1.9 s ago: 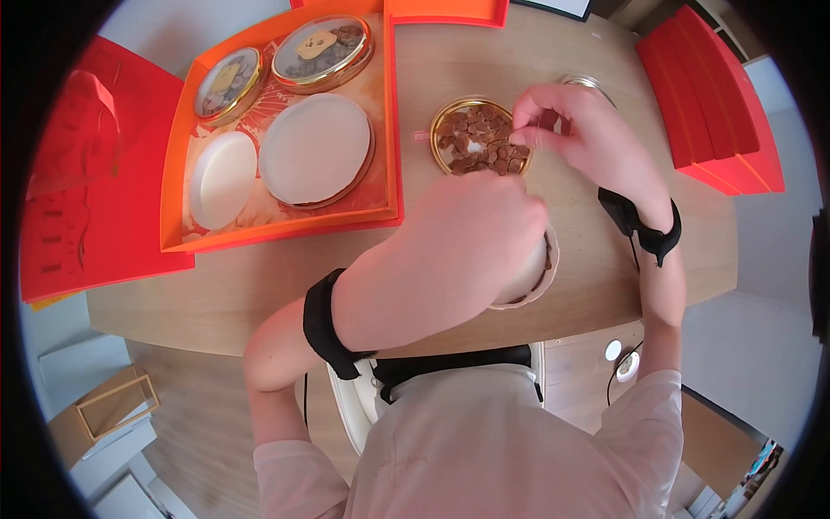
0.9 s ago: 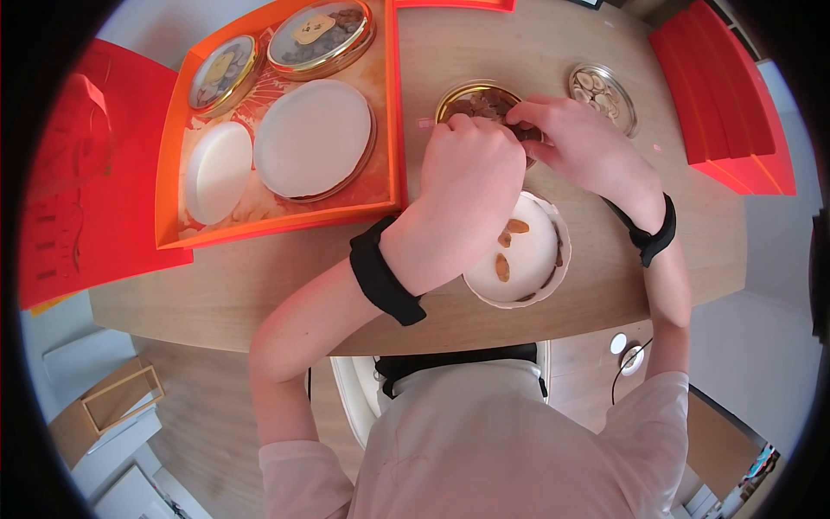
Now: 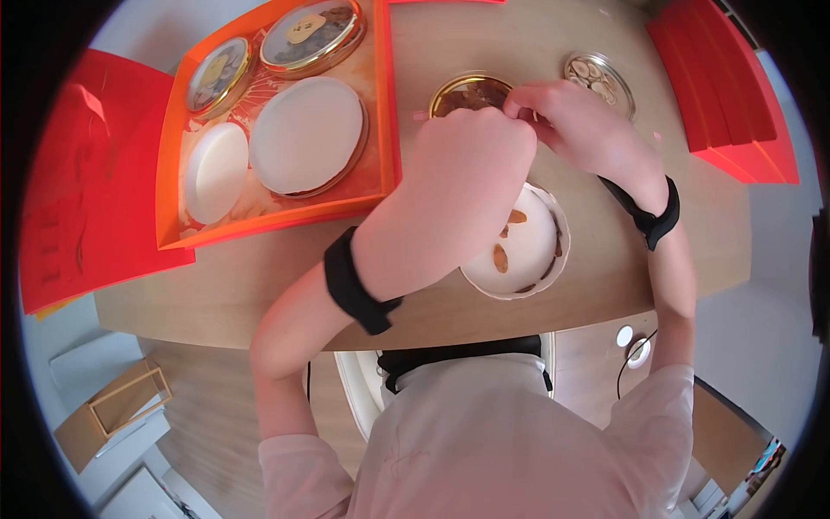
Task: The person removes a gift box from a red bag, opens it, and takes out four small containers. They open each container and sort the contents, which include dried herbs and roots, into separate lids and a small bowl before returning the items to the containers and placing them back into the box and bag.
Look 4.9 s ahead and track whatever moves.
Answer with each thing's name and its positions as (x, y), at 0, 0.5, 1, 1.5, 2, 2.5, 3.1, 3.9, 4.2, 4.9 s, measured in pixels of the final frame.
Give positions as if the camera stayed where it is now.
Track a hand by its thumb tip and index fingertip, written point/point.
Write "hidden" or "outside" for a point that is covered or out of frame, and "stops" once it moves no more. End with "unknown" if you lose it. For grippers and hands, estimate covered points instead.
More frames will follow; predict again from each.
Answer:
bunch of brown dried root slices: (475, 99) (475, 99) (505, 130) (487, 103) (481, 102) (475, 102) (474, 101) (479, 101) (479, 97) (487, 109)
left hand: (495, 169)/(492, 164) (528, 187)/(516, 183) (472, 129)/(473, 116) (483, 165)/(484, 146) (489, 157)/(486, 151) (491, 169)/(495, 148) (486, 164)/(484, 152) (493, 158)/(492, 150) (486, 158)/(492, 144) (477, 185)/(481, 169)
right hand: (530, 126)/(520, 116) (528, 124)/(518, 116) (528, 118)/(525, 110) (536, 170)/(524, 158) (526, 132)/(520, 117) (513, 106)/(509, 89) (523, 124)/(515, 102) (524, 128)/(523, 117) (521, 121)/(526, 114) (554, 195)/(551, 184)

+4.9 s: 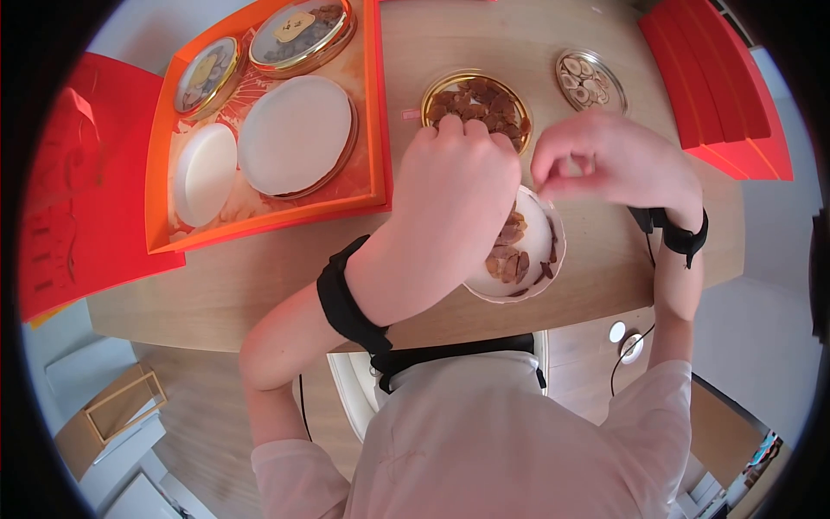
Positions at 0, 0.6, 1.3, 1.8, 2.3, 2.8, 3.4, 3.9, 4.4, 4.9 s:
bunch of brown dried root slices: (479, 106) (474, 90) (470, 98) (471, 96) (479, 118) (479, 118) (476, 100) (476, 100) (482, 101) (476, 107)
left hand: (469, 184)/(473, 167) (484, 149)/(481, 138) (480, 153)/(481, 145) (485, 151)/(488, 133) (501, 228)/(490, 220) (480, 159)/(476, 148) (489, 156)/(472, 148) (472, 152)/(470, 145) (474, 151)/(476, 141) (504, 195)/(497, 184)
right hand: (547, 194)/(544, 183) (516, 136)/(507, 107) (517, 133)/(517, 117) (514, 131)/(511, 120) (515, 141)/(515, 120) (515, 137)/(513, 129) (511, 147)/(515, 132) (510, 131)/(516, 123) (537, 235)/(535, 219) (515, 130)/(514, 91)

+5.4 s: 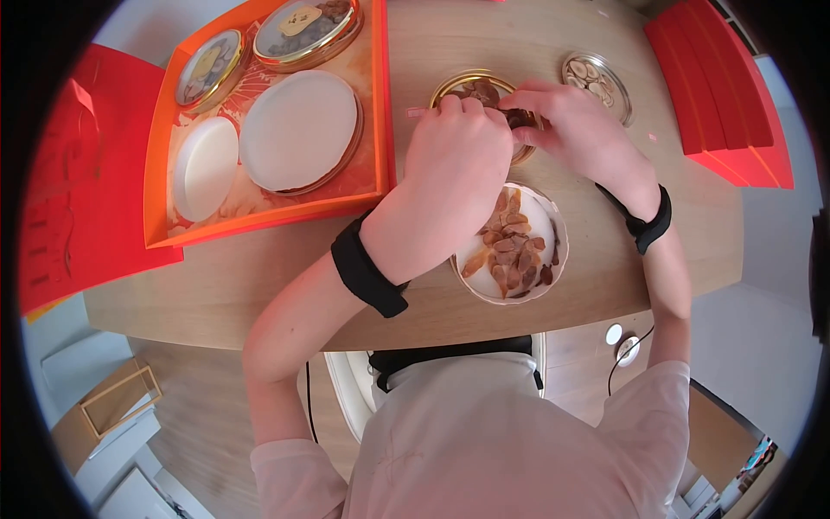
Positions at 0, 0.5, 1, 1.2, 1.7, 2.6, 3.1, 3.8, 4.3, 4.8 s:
left hand: (477, 154)/(474, 134) (479, 146)/(481, 134) (481, 147)/(485, 135) (496, 142)/(486, 124) (490, 161)/(488, 141) (465, 147)/(466, 133) (482, 146)/(485, 138) (501, 144)/(505, 134) (553, 212)/(563, 196) (526, 146)/(518, 136)
right hand: (520, 134)/(506, 108) (516, 122)/(507, 113) (516, 118)/(511, 110) (531, 111)/(523, 103) (532, 231)/(519, 211) (540, 124)/(521, 107) (525, 145)/(517, 131) (525, 139)/(524, 132) (531, 140)/(531, 133) (557, 137)/(558, 129)

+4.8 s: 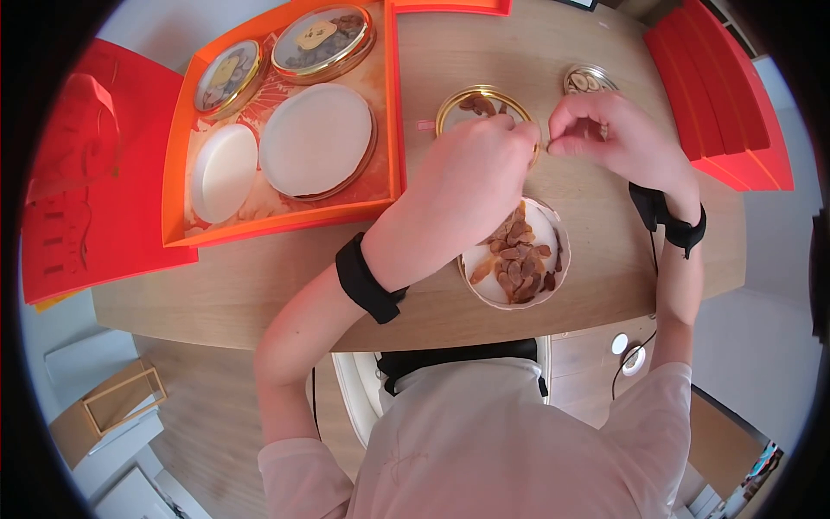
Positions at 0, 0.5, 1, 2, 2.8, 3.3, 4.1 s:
bunch of brown dried root slices: (484, 108) (502, 129) (499, 122) (492, 117) (499, 125) (502, 131) (503, 131)
left hand: (528, 157)/(521, 147) (490, 167)/(478, 138) (478, 167)/(478, 156) (487, 162)/(478, 143) (458, 161)/(464, 149) (489, 173)/(466, 157) (495, 175)/(470, 160)
right hand: (557, 148)/(558, 140) (530, 155)/(531, 137) (535, 149)/(528, 141) (516, 155)/(509, 121) (531, 159)/(540, 145) (529, 160)/(541, 150) (527, 173)/(540, 164)

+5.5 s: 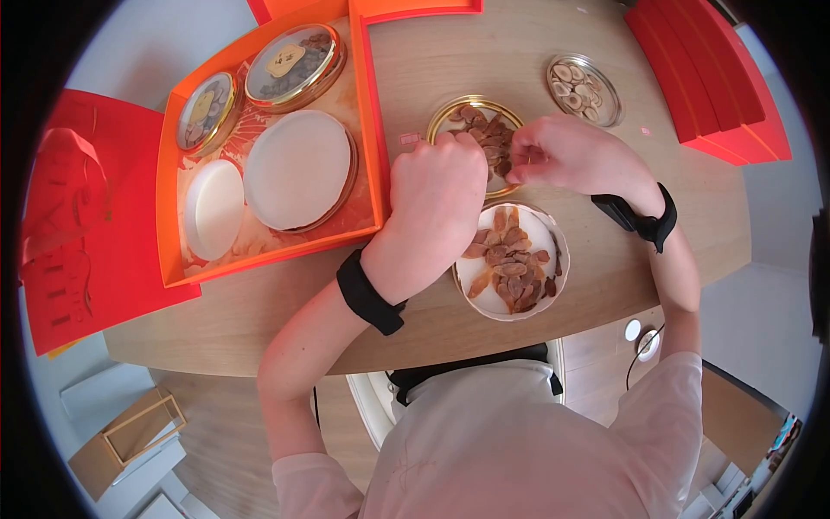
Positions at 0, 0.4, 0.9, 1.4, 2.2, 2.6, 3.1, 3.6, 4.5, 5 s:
bunch of brown dried root slices: (490, 136) (491, 137) (484, 143) (491, 135) (481, 128) (475, 127) (471, 127) (470, 124) (472, 125) (475, 137)
left hand: (473, 173)/(451, 167) (470, 167)/(449, 164) (522, 258)/(498, 241) (481, 181)/(470, 160) (470, 180)/(471, 168) (470, 179)/(470, 171) (462, 185)/(469, 168) (467, 176)/(471, 160) (465, 174)/(468, 160) (508, 215)/(509, 205)
right hand: (516, 175)/(528, 169) (513, 176)/(528, 167) (518, 170)/(526, 164) (530, 246)/(533, 223) (516, 154)/(511, 136) (513, 146)/(512, 135) (513, 143)/(510, 135) (508, 147)/(504, 141) (503, 156)/(502, 149) (517, 134)/(514, 127)

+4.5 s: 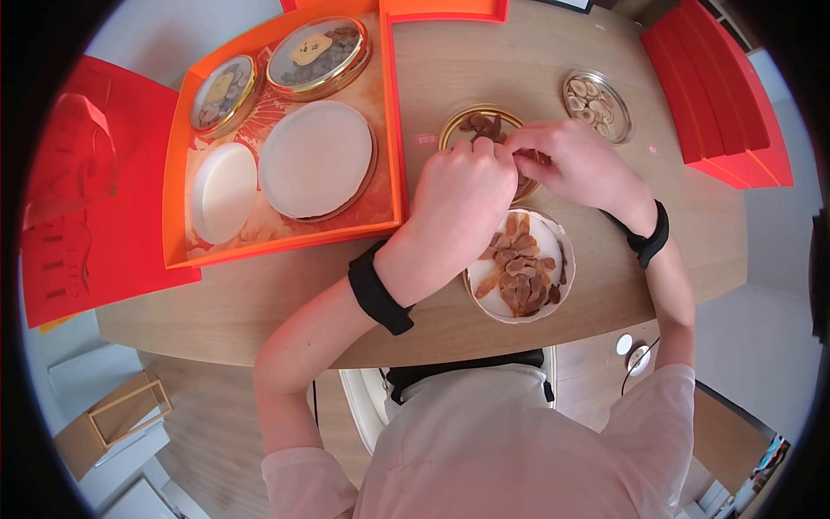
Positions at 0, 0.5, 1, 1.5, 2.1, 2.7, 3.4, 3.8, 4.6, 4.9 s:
bunch of brown dried root slices: (490, 131) (492, 143) (508, 147) (504, 149) (499, 146) (506, 153) (495, 136) (495, 136) (500, 145) (500, 144)
left hand: (479, 178)/(483, 165) (520, 221)/(521, 212) (490, 179)/(489, 162) (477, 186)/(477, 172) (479, 187)/(481, 174) (490, 183)/(492, 177) (505, 193)/(508, 183) (511, 205)/(506, 190) (487, 189)/(476, 178) (489, 189)/(479, 175)
right hand: (517, 163)/(516, 157) (533, 144)/(530, 137) (566, 231)/(559, 222) (523, 175)/(517, 126) (520, 174)/(522, 162) (528, 152)/(528, 148) (562, 215)/(549, 208) (532, 165)/(528, 139) (531, 174)/(536, 168) (529, 179)/(536, 174)

